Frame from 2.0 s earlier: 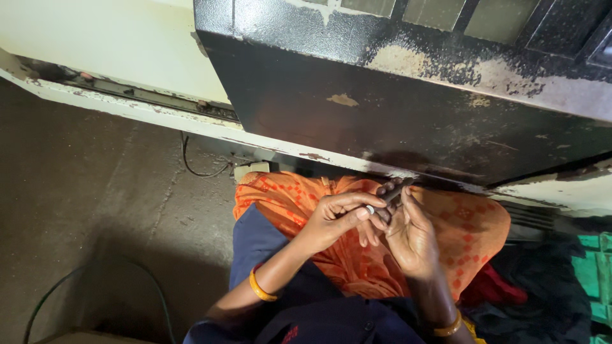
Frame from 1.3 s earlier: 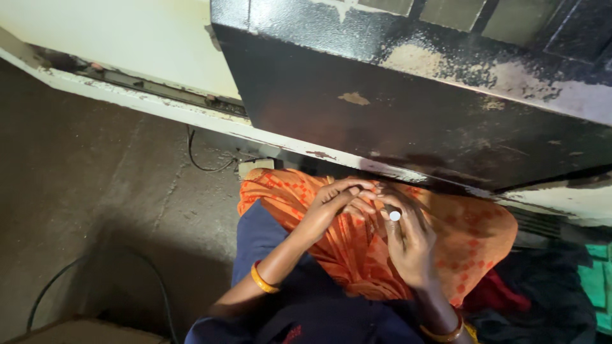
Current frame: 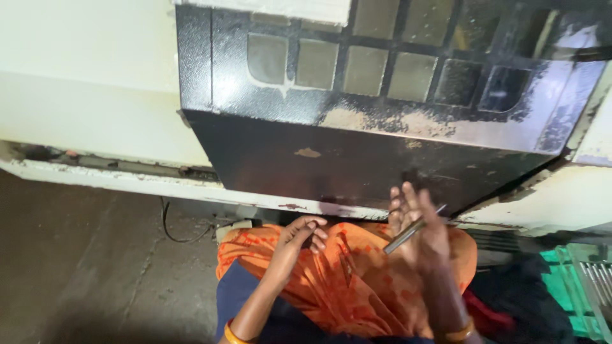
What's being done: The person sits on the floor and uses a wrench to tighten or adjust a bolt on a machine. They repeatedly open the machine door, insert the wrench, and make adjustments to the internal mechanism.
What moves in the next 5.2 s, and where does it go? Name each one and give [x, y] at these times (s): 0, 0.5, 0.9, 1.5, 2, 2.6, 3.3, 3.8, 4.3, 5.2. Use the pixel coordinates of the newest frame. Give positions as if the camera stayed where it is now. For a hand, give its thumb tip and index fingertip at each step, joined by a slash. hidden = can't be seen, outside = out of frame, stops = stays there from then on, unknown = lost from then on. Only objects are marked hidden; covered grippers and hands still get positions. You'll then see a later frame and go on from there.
dark metal rod: [413, 230] [587, 92] outside [592, 67] [578, 80] stops
left hand: [311, 225]/[323, 225] [307, 209]/[319, 211] [317, 169]/[328, 170] outside outside [343, 0]/outside stops
right hand: [426, 189]/[404, 184] outside/[591, 37] outside outside/[603, 35] [609, 23]/[579, 38] outside/[589, 45] outside/[583, 48] outside/[581, 48] outside/[589, 40] [602, 34]/[572, 47]

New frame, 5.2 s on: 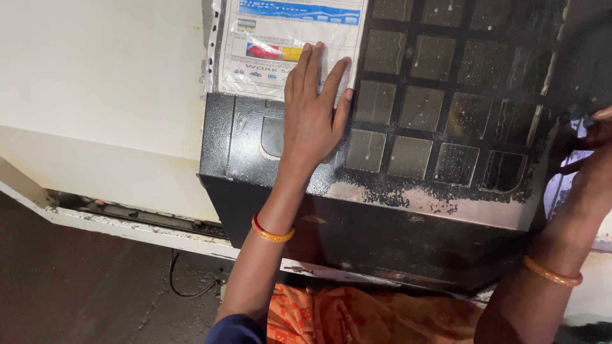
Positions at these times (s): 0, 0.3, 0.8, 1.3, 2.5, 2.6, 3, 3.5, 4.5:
dark metal rod: [590, 161] [590, 161] [589, 162] [589, 161] [590, 161] [591, 161] [600, 154] [604, 152] [605, 153]
right hand: [606, 121]/[579, 131] [608, 129]/[584, 134] [605, 128]/[587, 131] [610, 123]/[595, 124] outside/[596, 130] outside/[596, 129] outside/[600, 129] outside/[609, 123] outside/[605, 126]

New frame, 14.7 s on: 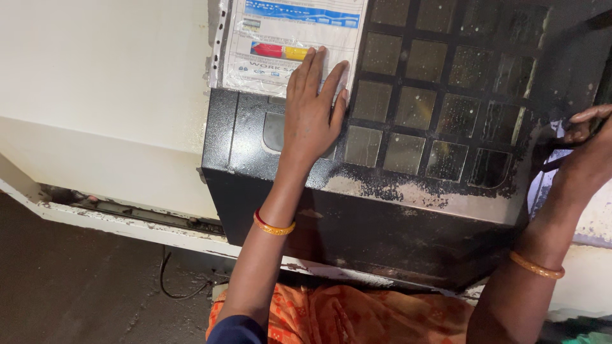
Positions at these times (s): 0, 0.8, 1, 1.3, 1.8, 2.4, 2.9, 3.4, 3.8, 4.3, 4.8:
dark metal rod: [580, 156] [579, 156] [579, 156] [580, 156] [580, 157] [579, 159] [603, 146] [568, 138] [546, 150] [497, 169] [491, 125]
left hand: [342, 91]/[342, 62] [342, 91]/[343, 64] [341, 91]/[341, 63] [342, 91]/[343, 64] [344, 91]/[345, 64] [343, 92]/[343, 64] [346, 91]/[347, 60] [335, 83]/[333, 52] [427, 71]/[422, 42] [429, 75]/[422, 43] [414, 81]/[410, 52]
right hand: [610, 124]/[581, 134] [611, 118]/[581, 131] outside/[579, 132] [610, 125]/[577, 134] [607, 124]/[580, 132] outside/[581, 133] outside/[598, 119] [592, 102]/[555, 118] [579, 108]/[532, 115] [493, 134]/[476, 148] [490, 95]/[479, 98]

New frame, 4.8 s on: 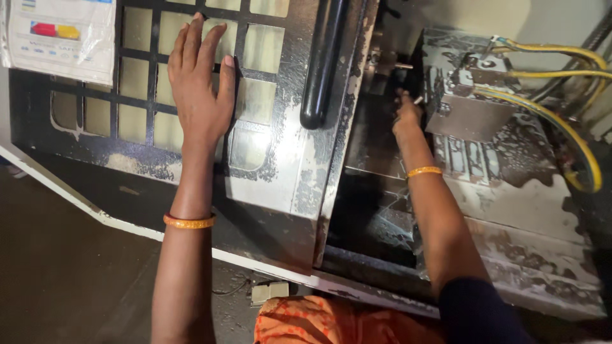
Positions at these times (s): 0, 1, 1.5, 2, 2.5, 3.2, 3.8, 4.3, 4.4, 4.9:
dark metal rod: [409, 108] [410, 83] [423, 62] [409, 72] [404, 71] [407, 71] [402, 64] stops
shiny machined metal rod: [403, 66] [420, 68] [443, 49] [430, 59] [424, 80] [425, 82] [413, 76] stops
left hand: [229, 58]/[221, 27] [221, 64]/[215, 33] stops
right hand: [404, 74]/[395, 77] [426, 41]/[415, 56] [456, 28]/[439, 23] [459, 44]/[441, 34] [436, 34]/[412, 49] [441, 44]/[423, 48] [419, 41]/[402, 49] stops

